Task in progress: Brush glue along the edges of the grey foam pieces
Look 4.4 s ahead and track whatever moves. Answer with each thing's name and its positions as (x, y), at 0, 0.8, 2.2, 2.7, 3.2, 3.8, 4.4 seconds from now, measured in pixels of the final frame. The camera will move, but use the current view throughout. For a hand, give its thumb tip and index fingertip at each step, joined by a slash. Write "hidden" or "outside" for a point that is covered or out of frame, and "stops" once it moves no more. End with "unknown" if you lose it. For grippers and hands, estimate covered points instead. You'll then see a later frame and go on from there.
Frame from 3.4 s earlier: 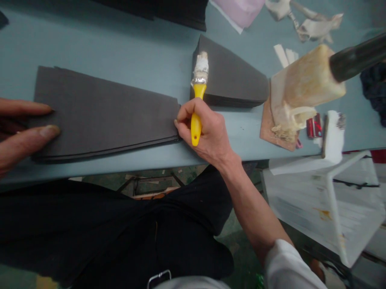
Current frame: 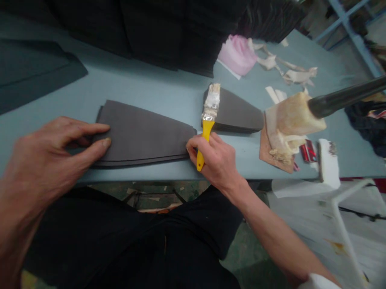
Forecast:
yellow-handled glue brush: (207, 127) (200, 132) (204, 130) (168, 115) (168, 118) (168, 121) (177, 124)
left hand: (106, 139)/(109, 128) (105, 141)/(112, 131) (109, 139)/(119, 129) (108, 141)/(120, 131) (107, 138)/(121, 126) (141, 137)/(141, 116) (144, 136)/(142, 116)
right hand: (195, 144)/(188, 149) (190, 148)/(183, 151) (189, 149)/(181, 150) (151, 140)/(147, 135) (153, 141)/(147, 139) (151, 141)/(148, 139) (158, 147)/(157, 137)

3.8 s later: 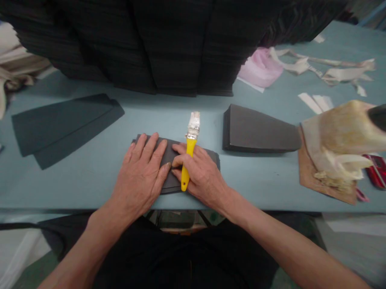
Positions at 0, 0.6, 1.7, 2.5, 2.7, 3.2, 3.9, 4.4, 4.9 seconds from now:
yellow-handled glue brush: (191, 149) (199, 150) (202, 151) (202, 152) (201, 152) (226, 174) (274, 181) stops
left hand: (166, 165)/(166, 144) (168, 164)/(166, 143) (183, 159)/(184, 140) (173, 154)/(166, 137) (166, 150)/(160, 134) (166, 152)/(165, 146) (253, 164)/(220, 186) (249, 194)/(219, 226) (223, 232)/(203, 251)
right hand: (175, 169)/(173, 168) (181, 174)/(181, 165) (186, 170)/(181, 164) (188, 172)/(184, 165) (185, 171)/(182, 162) (202, 192)/(202, 187) (245, 187)/(249, 189) stops

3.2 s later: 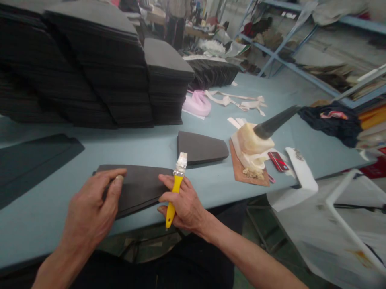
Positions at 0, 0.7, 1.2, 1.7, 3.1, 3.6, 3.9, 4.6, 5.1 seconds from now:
yellow-handled glue brush: (177, 186) (213, 184) (213, 184) (214, 184) (172, 182) (171, 182) (169, 183) (173, 184) (172, 185)
left hand: (122, 179)/(125, 174) (176, 175)/(162, 195) (180, 195)/(166, 226) (181, 236)/(165, 260) (143, 169)/(143, 169) unknown
right hand: (159, 206)/(158, 201) (196, 194)/(197, 194) (197, 193)/(196, 194) (196, 193)/(196, 194) (141, 211)/(150, 196) (141, 208)/(150, 195) (144, 206)/(149, 195) (142, 208)/(152, 194) (143, 208)/(154, 194)

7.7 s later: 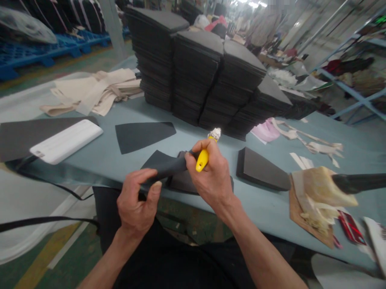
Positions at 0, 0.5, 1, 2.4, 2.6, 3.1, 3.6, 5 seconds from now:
yellow-handled glue brush: (207, 150) (218, 141) (263, 145) (268, 181) (258, 177) (250, 178) (253, 180) (256, 190)
dark tapered fabric piece: (170, 165) (183, 158) (200, 156) (217, 178) (207, 174) (203, 174) stops
left hand: (160, 181)/(159, 174) (143, 174)/(166, 176) (171, 151)/(165, 147) unknown
right hand: (190, 156)/(194, 154) (192, 142)/(195, 140) (238, 150)/(244, 150) (248, 189)/(247, 192) (241, 185)/(239, 187) (237, 187)/(234, 187) (238, 189)/(237, 190) (230, 193)/(237, 194)

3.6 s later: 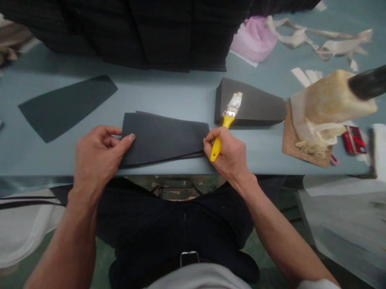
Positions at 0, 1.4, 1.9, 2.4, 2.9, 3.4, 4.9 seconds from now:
yellow-handled glue brush: (226, 125) (234, 135) (235, 135) (236, 137) (236, 139) (236, 137) (271, 149)
left hand: (135, 137)/(124, 135) (202, 123)/(197, 127) (203, 125)/(197, 129) (221, 144)/(219, 130) (133, 171)/(110, 147) (134, 168)/(125, 152) unknown
right hand: (210, 142)/(208, 143) (201, 150)/(213, 147) (204, 147)/(213, 146) (208, 152)/(216, 150) (202, 156)/(217, 149) (204, 154)/(219, 146) (244, 158)/(248, 156)

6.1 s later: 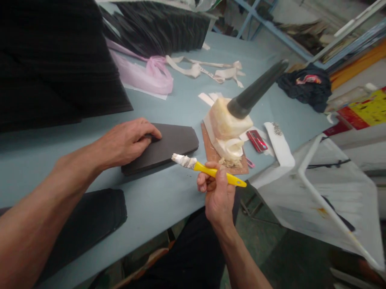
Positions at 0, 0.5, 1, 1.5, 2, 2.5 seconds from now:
yellow-handled glue brush: (207, 170) (222, 166) (214, 166) (200, 174) (177, 183) (142, 202)
right hand: (221, 165)/(203, 167) (216, 165)/(210, 162) (205, 165)/(199, 163) (190, 173)/(182, 172) (167, 180)/(160, 182) (130, 198)/(124, 203)

